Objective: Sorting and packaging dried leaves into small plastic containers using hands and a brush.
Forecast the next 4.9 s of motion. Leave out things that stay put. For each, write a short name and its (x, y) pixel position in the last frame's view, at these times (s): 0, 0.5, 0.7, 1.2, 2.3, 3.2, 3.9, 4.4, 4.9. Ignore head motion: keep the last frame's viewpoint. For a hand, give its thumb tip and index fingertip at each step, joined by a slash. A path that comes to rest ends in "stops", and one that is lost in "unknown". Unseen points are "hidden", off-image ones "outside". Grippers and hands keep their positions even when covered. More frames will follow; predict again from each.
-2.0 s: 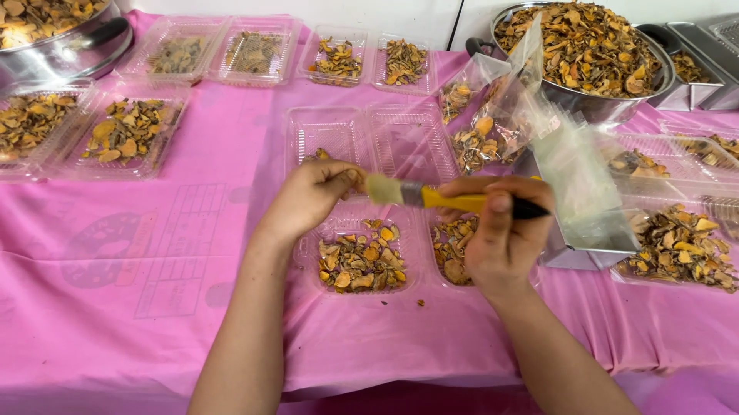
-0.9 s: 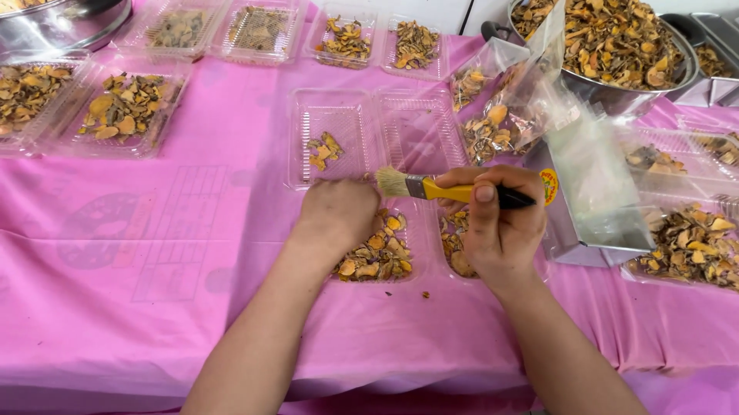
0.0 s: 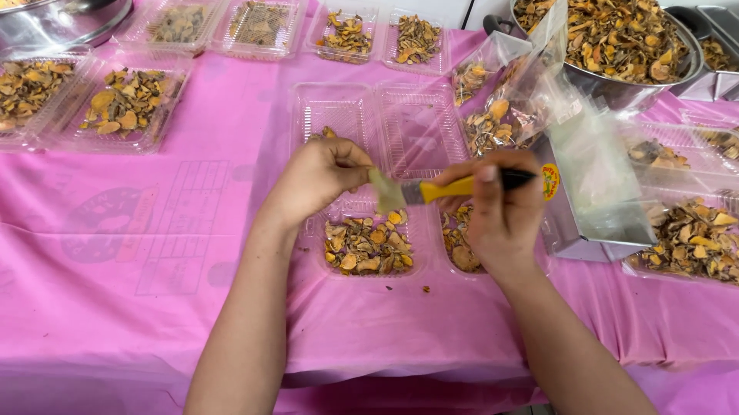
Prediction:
yellow and black paintbrush: (448, 188) (458, 187) (437, 199) (474, 178) (446, 188) (459, 182) (445, 189) (469, 168) (466, 179)
small orange dried slice: hidden (371, 179) (367, 164) hidden hidden hidden hidden hidden hidden
small orange dried slice: hidden hidden hidden hidden hidden (382, 211) (368, 154) (381, 165) (365, 154)
left hand: (372, 175)/(377, 165) (360, 185)/(381, 163) (360, 170)/(377, 138) (370, 202)/(375, 202) (334, 138)/(340, 136) (369, 210)/(383, 201) (364, 157)/(374, 147) (376, 168)/(391, 164) (363, 154)/(375, 145)
right hand: (497, 170)/(485, 168) (510, 180)/(497, 173) (451, 190)/(452, 190) (520, 176)/(509, 169) (486, 189)/(478, 180) (505, 181)/(497, 174) (472, 182)/(460, 179) (532, 159)/(517, 158) (529, 180)/(516, 169)

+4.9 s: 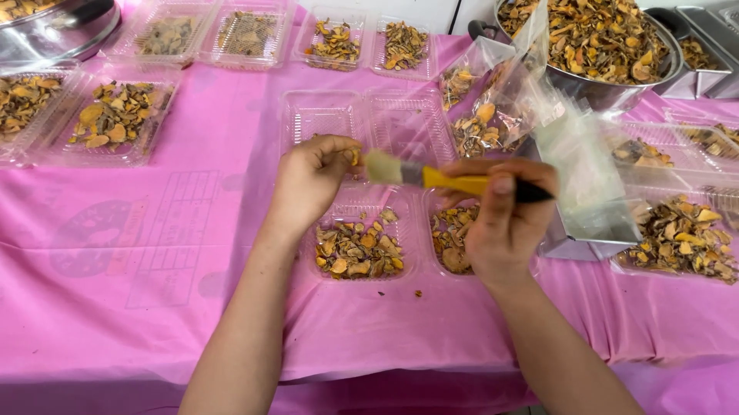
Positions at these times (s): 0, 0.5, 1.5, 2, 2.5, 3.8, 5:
yellow and black paintbrush: (453, 180) (432, 191) (430, 188) (437, 194) (440, 181) (422, 198) (429, 193)
left hand: (352, 157)/(364, 148) (337, 186)/(336, 164) (352, 178)/(358, 171) (340, 155)/(349, 150) (347, 160)/(358, 154) (350, 174)/(364, 175) (353, 177)/(359, 151)
right hand: (513, 180)/(501, 169) (466, 184)/(460, 179) (477, 191)/(471, 180) (467, 189)/(462, 185) (494, 190)/(482, 177) (455, 196)/(434, 193) (464, 209)/(461, 197)

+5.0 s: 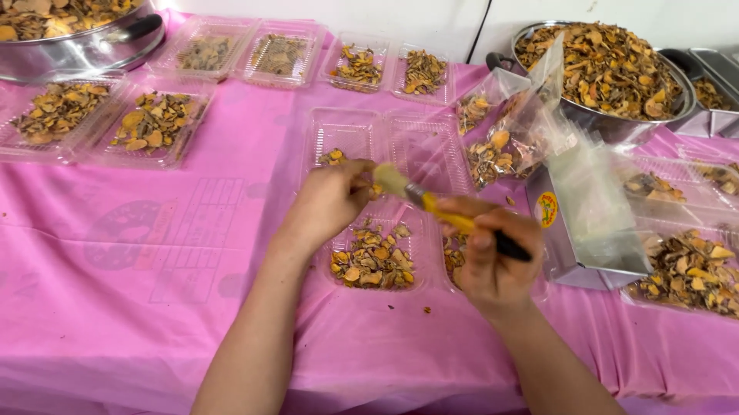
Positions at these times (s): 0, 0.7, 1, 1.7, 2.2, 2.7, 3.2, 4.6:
yellow and black paintbrush: (446, 212) (448, 206) (448, 204) (431, 217) (437, 215) (442, 209) (444, 215) (435, 216)
left hand: (371, 194)/(378, 170) (356, 224)/(362, 222) (359, 220)/(363, 220) (361, 187)/(379, 166) (348, 156)/(357, 140) (360, 213)/(360, 214) (363, 181)/(373, 176) (331, 227)/(333, 223)
right hand: (478, 229)/(475, 218) (470, 211)/(471, 205) (470, 205)/(472, 201) (457, 217)/(441, 213) (459, 212)/(456, 208) (468, 209)/(466, 205) (478, 238)/(470, 223) (454, 216)/(453, 211)

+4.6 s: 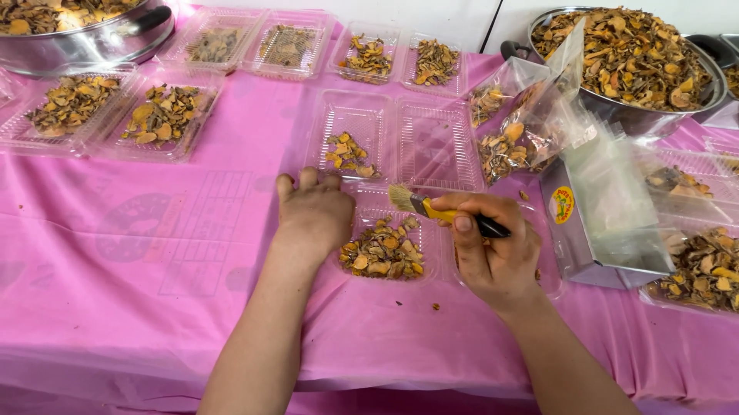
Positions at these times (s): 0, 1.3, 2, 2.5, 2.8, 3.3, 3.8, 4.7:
yellow and black paintbrush: (445, 212) (432, 213) (457, 202) (460, 203) (447, 226) (450, 213) (464, 206) (452, 209)
left hand: (338, 223)/(340, 218) (372, 177)/(382, 148) (375, 186)/(375, 185) (382, 216)/(383, 218) (377, 173)/(388, 168) (350, 152)/(343, 128) (380, 220)/(379, 218) (364, 178)/(364, 155)
right hand: (464, 213)/(463, 207) (439, 222)/(446, 212) (482, 203)/(481, 198) (484, 205)/(482, 199) (463, 224)/(460, 218) (471, 217)/(470, 210) (489, 211)/(488, 203) (473, 208)/(471, 205)

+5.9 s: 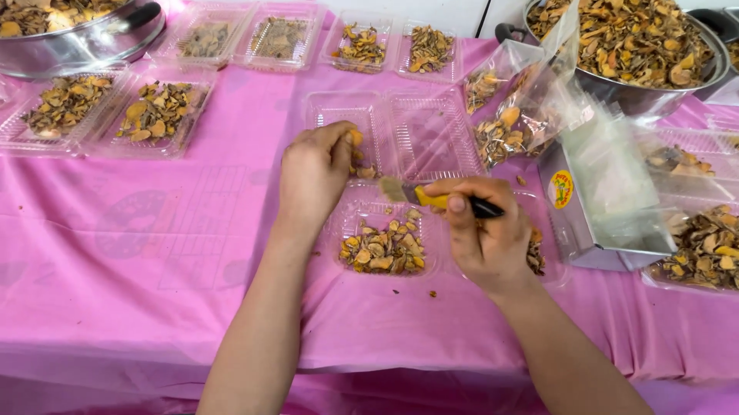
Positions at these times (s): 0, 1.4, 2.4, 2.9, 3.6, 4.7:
yellow and black paintbrush: (439, 199) (447, 191) (441, 202) (448, 194) (451, 192) (463, 188)
orange-brown dried slice: hidden (374, 168) (369, 162) (350, 148) hidden hidden
left hand: (351, 140)/(356, 131) (368, 171)/(380, 167) (368, 169)/(378, 147) (341, 146)/(339, 119) (380, 229)/(377, 226) (376, 202)/(385, 184)
right hand: (458, 196)/(456, 193) (475, 191)/(469, 184) (463, 201)/(461, 198) (467, 192)/(467, 190) (470, 191)/(471, 186) (491, 200)/(489, 191)

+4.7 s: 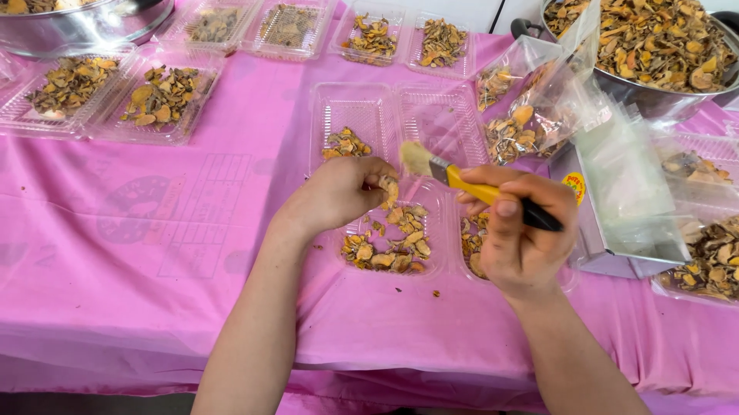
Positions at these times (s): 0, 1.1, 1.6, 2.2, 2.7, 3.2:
yellow and black paintbrush: (476, 186) (469, 189) (492, 189) (470, 186) (453, 195) (470, 183)
large pale yellow dried slice: (389, 191) (389, 201) (381, 163) (389, 173) (356, 122) hidden
left hand: (383, 198)/(393, 179) (392, 211)/(385, 207) (377, 157)/(375, 164) (369, 181)/(391, 176) (349, 130)/(358, 109) (389, 220)/(384, 213)
right hand: (505, 199)/(503, 190) (502, 199)/(500, 194) (556, 195)/(548, 186) (514, 198)/(512, 182) (472, 189)/(471, 187) (500, 181)/(496, 178)

